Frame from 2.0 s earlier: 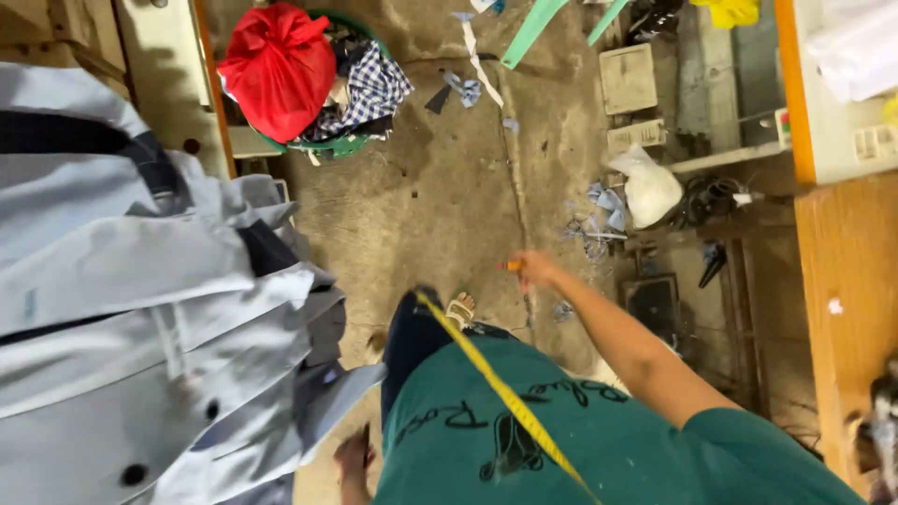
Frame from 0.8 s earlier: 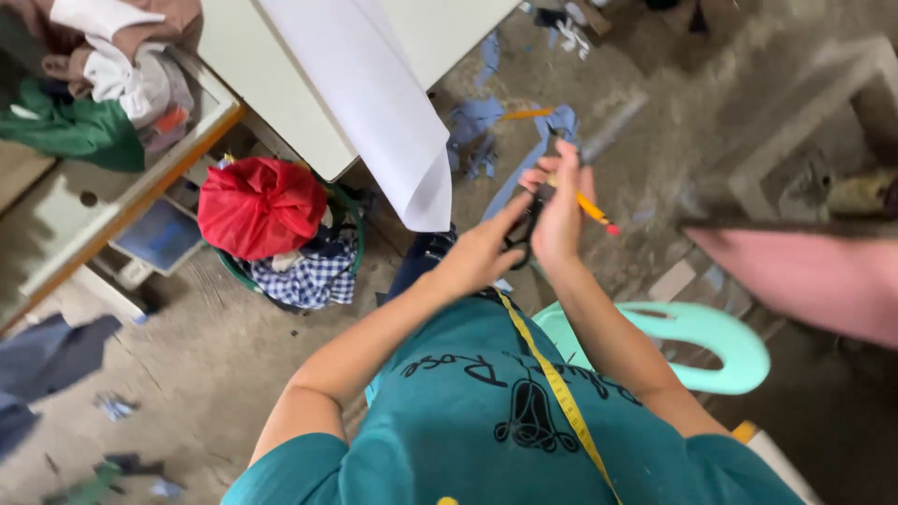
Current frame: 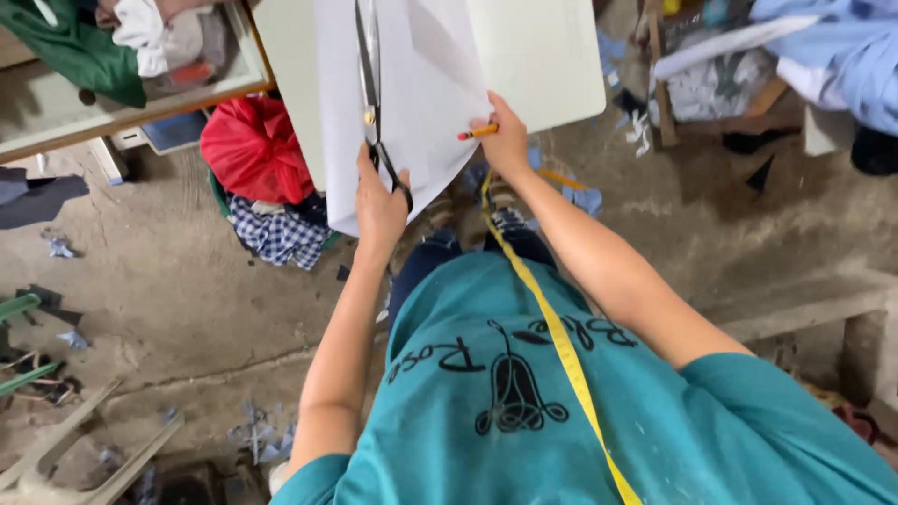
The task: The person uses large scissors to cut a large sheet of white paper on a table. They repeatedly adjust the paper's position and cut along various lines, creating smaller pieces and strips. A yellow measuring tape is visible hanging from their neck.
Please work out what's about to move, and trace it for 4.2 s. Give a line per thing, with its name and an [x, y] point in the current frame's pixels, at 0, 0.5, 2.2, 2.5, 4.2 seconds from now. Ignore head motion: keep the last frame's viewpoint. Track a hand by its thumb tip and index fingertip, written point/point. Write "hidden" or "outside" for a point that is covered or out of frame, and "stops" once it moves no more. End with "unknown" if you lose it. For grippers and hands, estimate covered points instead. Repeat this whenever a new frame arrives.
large black-handled scissors: [370, 115] [407, 73] hidden [300, 3] [598, 120]
yellow pencil: [480, 132] [522, 109] [490, 120] [464, 103] hidden
large white paper sheet: [400, 91] [400, 119] [405, 35] outside hidden
left hand: [403, 176]/[365, 148] [426, 129]/[391, 101] unknown
right hand: [472, 124]/[474, 95] [493, 121]/[496, 123] [472, 146]/[450, 116] [447, 116]/[430, 92] unknown

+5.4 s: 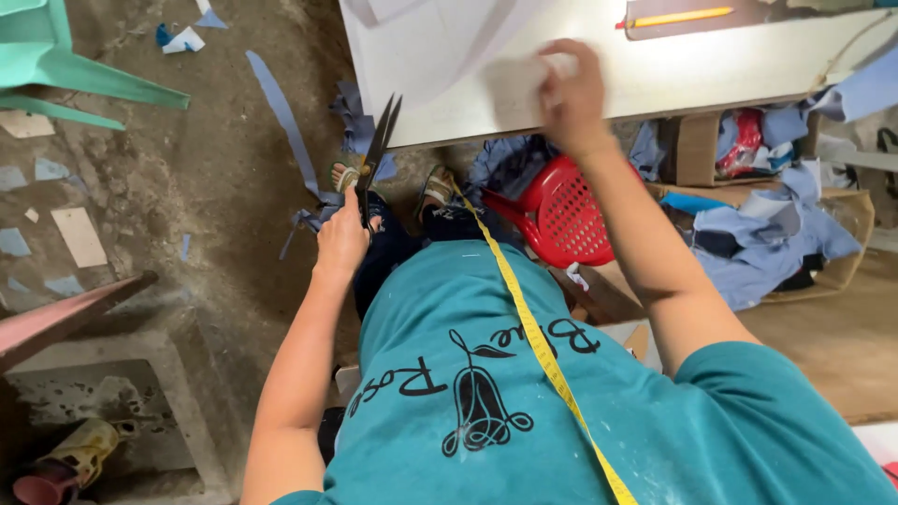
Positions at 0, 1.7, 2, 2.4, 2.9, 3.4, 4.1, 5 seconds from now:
large black-handled scissors: [368, 166] [396, 139] [393, 140] [393, 144] [399, 134] [398, 130] [399, 116] [398, 91]
large white paper sheet: [435, 39] hidden [453, 43] [467, 43] [471, 36] [470, 35] [475, 33] [491, 25]
left hand: [375, 219]/[348, 186] [415, 189]/[410, 183] [413, 190]/[408, 192] [410, 193]/[407, 190] [416, 184]/[409, 174] [418, 176]/[415, 183] [423, 162]/[413, 149] [425, 132]/[419, 128]

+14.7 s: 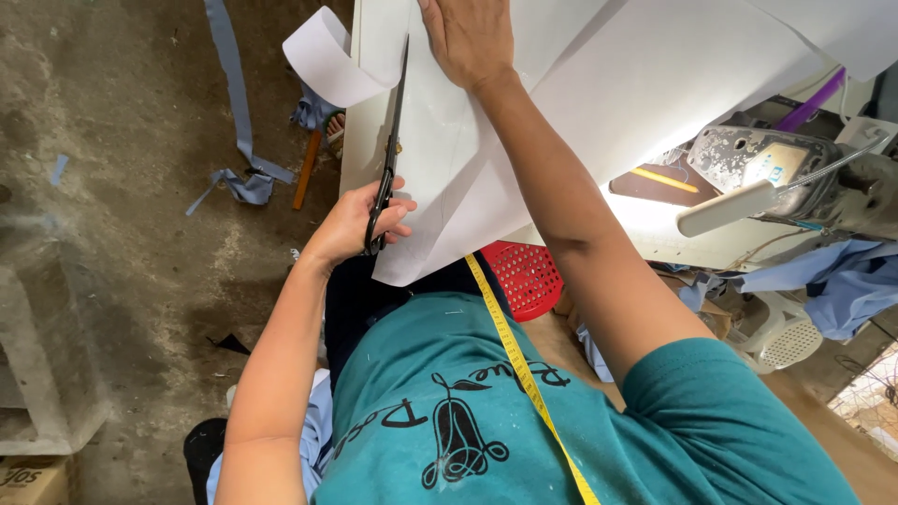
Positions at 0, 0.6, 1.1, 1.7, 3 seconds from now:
large black-handled scissors: [393, 146] [395, 130] [397, 112] [403, 69] [403, 30]
large white paper sheet: [575, 91] [575, 86] [578, 79] [583, 76] [580, 66]
left hand: [405, 206]/[404, 185] [408, 193]/[411, 182] [411, 178]/[412, 167] [415, 137]/[416, 134] [409, 105]/[407, 97]
right hand: outside/[436, 6] outside outside outside outside

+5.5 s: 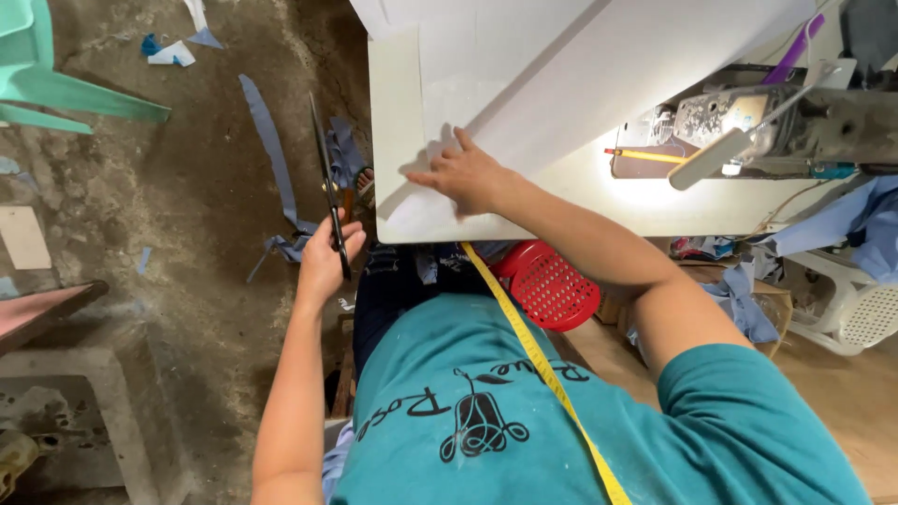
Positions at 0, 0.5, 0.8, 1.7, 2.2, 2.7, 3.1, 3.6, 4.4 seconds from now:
large black-handled scissors: [330, 185] [266, 162] [229, 98] outside [400, 28] [374, 9] [376, 15] [389, 24] [410, 39]
large white paper sheet: [554, 77] hidden hidden [415, 66] [408, 81] [417, 95] [431, 123] [442, 138] [457, 136]
left hand: [364, 235]/[344, 209] [344, 191]/[301, 173] [319, 146]/[265, 118] [416, 64]/outside [383, 83]/[367, 21] [366, 75]/[340, 11] [389, 14]/outside unknown

